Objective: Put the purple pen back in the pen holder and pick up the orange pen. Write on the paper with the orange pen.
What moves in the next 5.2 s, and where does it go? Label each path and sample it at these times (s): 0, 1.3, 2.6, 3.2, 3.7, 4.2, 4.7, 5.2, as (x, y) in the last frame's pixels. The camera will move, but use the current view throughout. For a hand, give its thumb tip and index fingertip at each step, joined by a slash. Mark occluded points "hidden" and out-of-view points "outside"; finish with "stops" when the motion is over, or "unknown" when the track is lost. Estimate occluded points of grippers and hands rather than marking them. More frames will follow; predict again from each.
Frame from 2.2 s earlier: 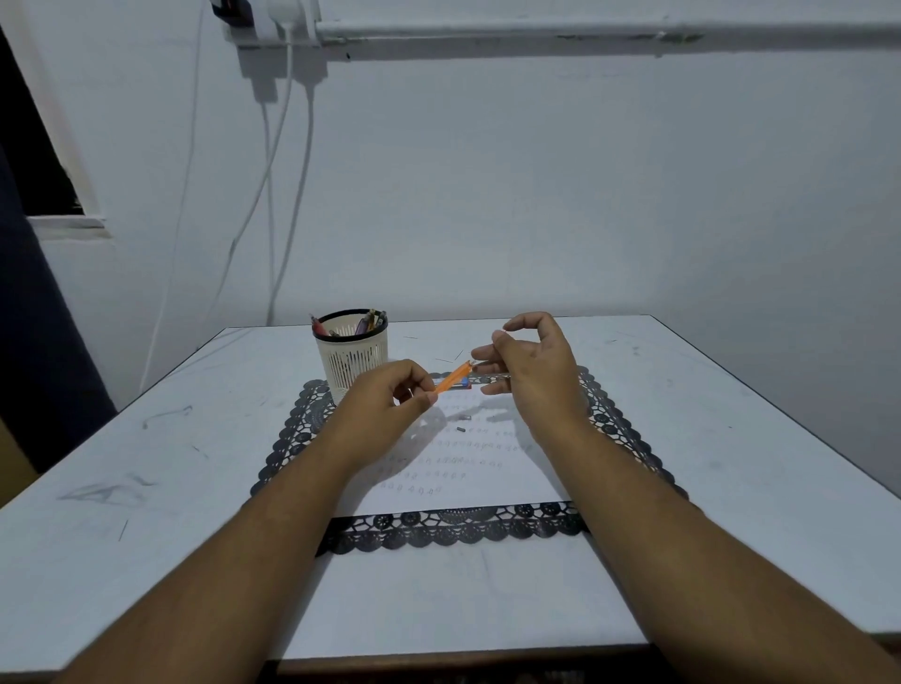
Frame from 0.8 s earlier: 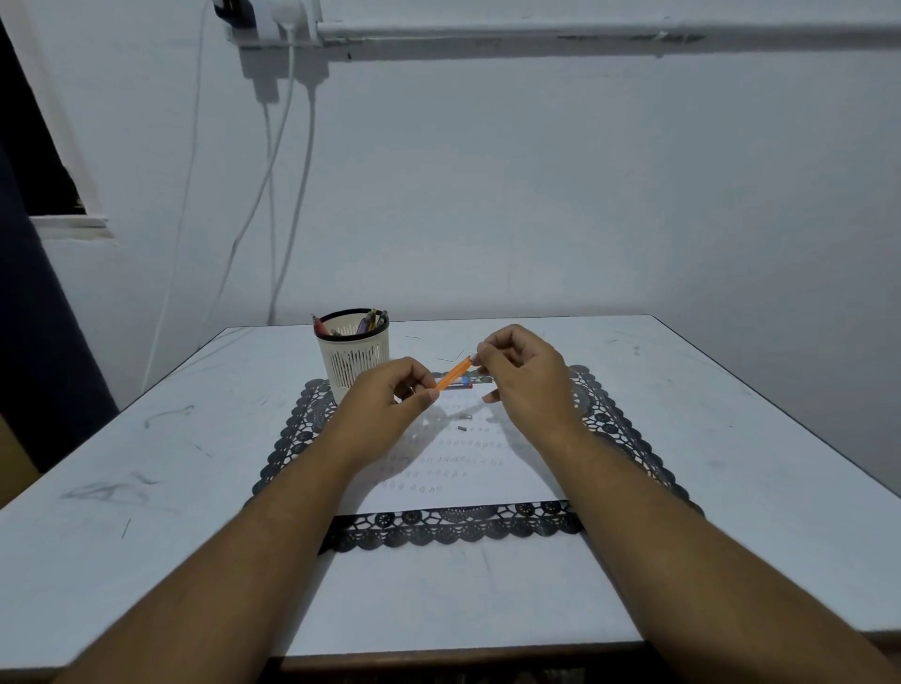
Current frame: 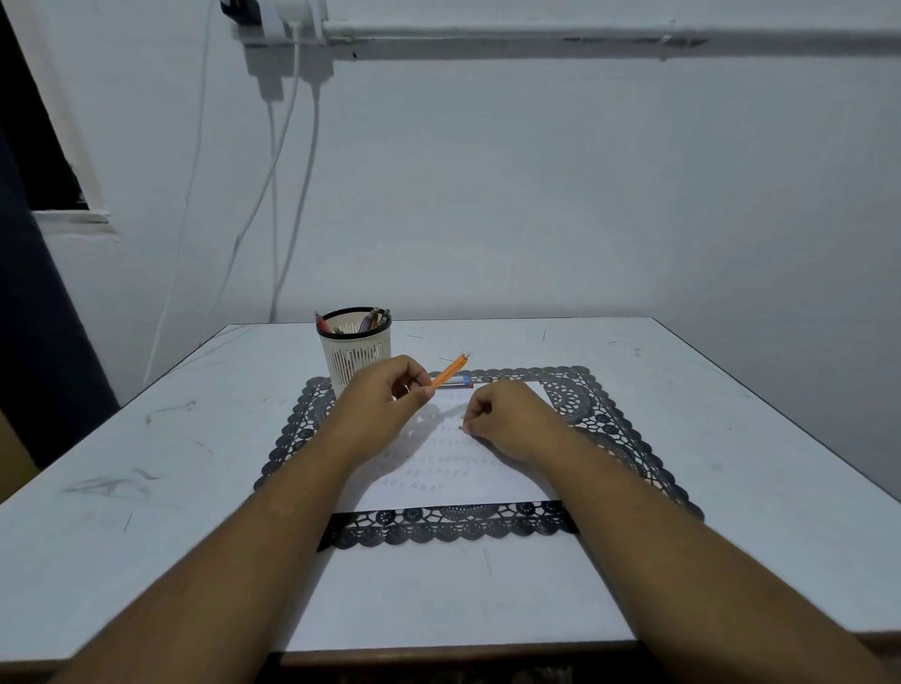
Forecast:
orange pen: (445, 374) (448, 386) (443, 378) (434, 399) (441, 393) (443, 391) (446, 388) (464, 377)
small silver pen cap: (467, 415) (467, 415) (467, 415) (471, 402) (466, 380) (472, 379) (472, 379) hidden
left hand: (430, 387)/(432, 389) (433, 395)/(435, 399) (425, 390)/(428, 394) (414, 403)/(416, 414) (420, 399)/(423, 405) (423, 396)/(427, 401) (426, 394)/(428, 399) (449, 406)/(454, 397)
right hand: (467, 424)/(469, 430) (473, 366)/(472, 367) (487, 363)/(477, 364) (476, 405)/(475, 410) (479, 379)/(473, 379) (484, 367)/(475, 370) (475, 367)/(469, 373) (480, 340)/(465, 345)

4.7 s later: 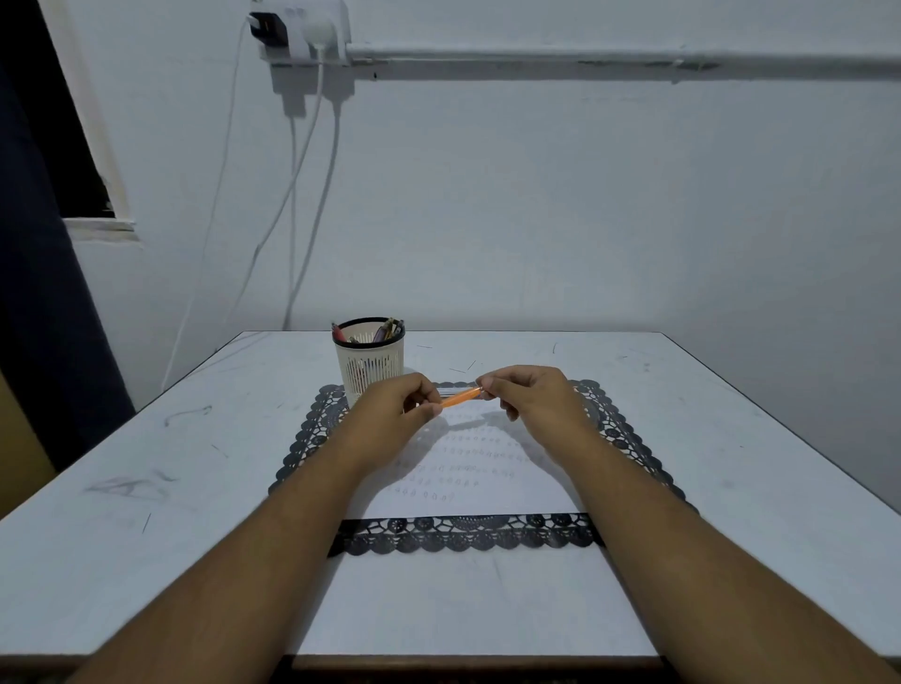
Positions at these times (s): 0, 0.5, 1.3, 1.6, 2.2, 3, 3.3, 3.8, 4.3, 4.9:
orange pen: (458, 399) (476, 388) (486, 404) (487, 407) (488, 406) (486, 407) (487, 407) (492, 400) (496, 397) (501, 390)
left hand: (438, 405)/(440, 409) (460, 417)/(466, 408) (465, 441)/(463, 440) (470, 444)/(463, 443) (470, 443)/(463, 444) (470, 442)/(460, 443) (474, 442)/(463, 444) (467, 440)/(466, 438) (465, 426)/(468, 428) (461, 429)/(470, 425)
right hand: (486, 379)/(481, 384) (493, 352)/(477, 357) (527, 348)/(528, 374) (526, 349)/(529, 376) (528, 348)/(529, 375) (525, 350)/(527, 377) (525, 351)/(531, 376) (539, 341)/(536, 372) (546, 347)/(547, 374) (558, 344)/(551, 370)

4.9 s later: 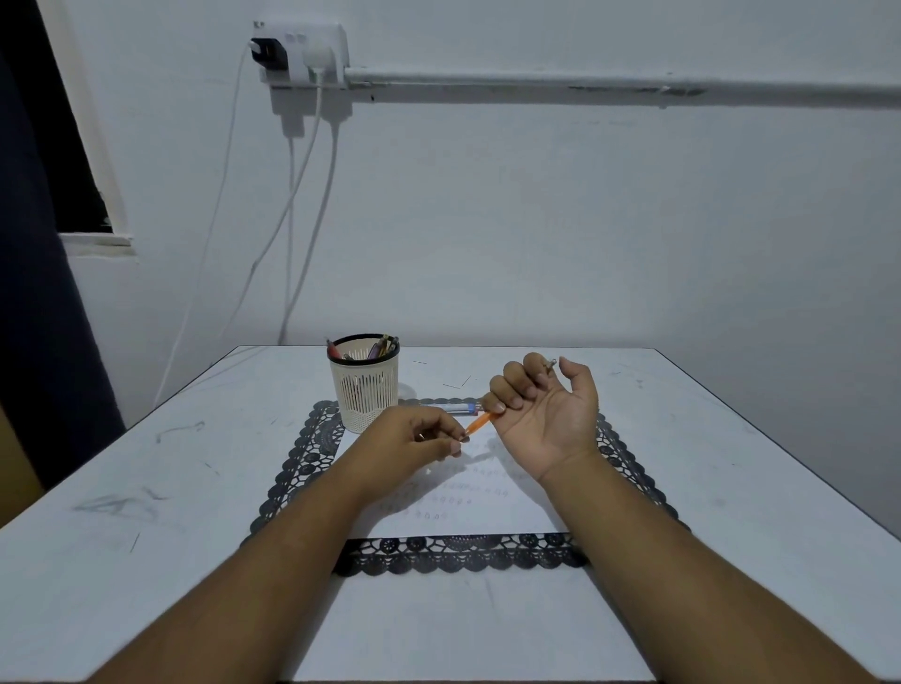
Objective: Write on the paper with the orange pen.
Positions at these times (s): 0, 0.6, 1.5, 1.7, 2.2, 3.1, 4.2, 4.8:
orange pen: (494, 408) (497, 396) (406, 413) (390, 423) (389, 428) (394, 411) (395, 417) (408, 432)
left hand: (454, 446)/(463, 442) (450, 430)/(456, 432) (337, 499)/(351, 454) (334, 499)/(348, 452) (338, 499)/(350, 451) (342, 466)/(337, 471) (359, 464)/(354, 469) (334, 474)/(340, 450)
right hand: (550, 362)/(543, 388) (517, 360)/(511, 368) (366, 451)/(363, 442) (358, 462)/(355, 451) (358, 466)/(359, 457) (352, 448)/(366, 429) (420, 366)/(399, 404) (373, 465)/(368, 455)

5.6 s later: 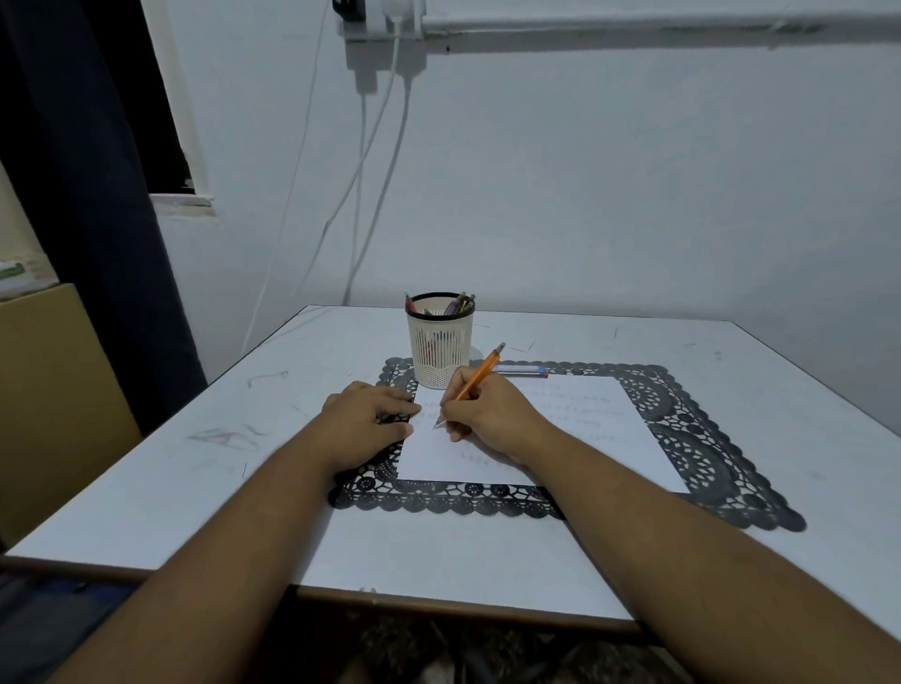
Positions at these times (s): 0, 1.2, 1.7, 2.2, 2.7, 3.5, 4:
orange pen: (473, 382) (482, 381) (480, 381) (468, 387) (469, 388) (575, 324) (491, 246)
left hand: (411, 422)/(421, 400) (411, 421)/(421, 399) (412, 421)/(422, 399) (412, 423)/(420, 401) (411, 423)/(421, 401) (458, 356)/(380, 306) (467, 356)/(400, 310)
right hand: (444, 416)/(446, 408) (452, 413)/(457, 408) (449, 411)/(454, 409) (436, 423)/(439, 418) (437, 424)/(440, 419) (571, 329)/(587, 315) (501, 203)/(498, 222)

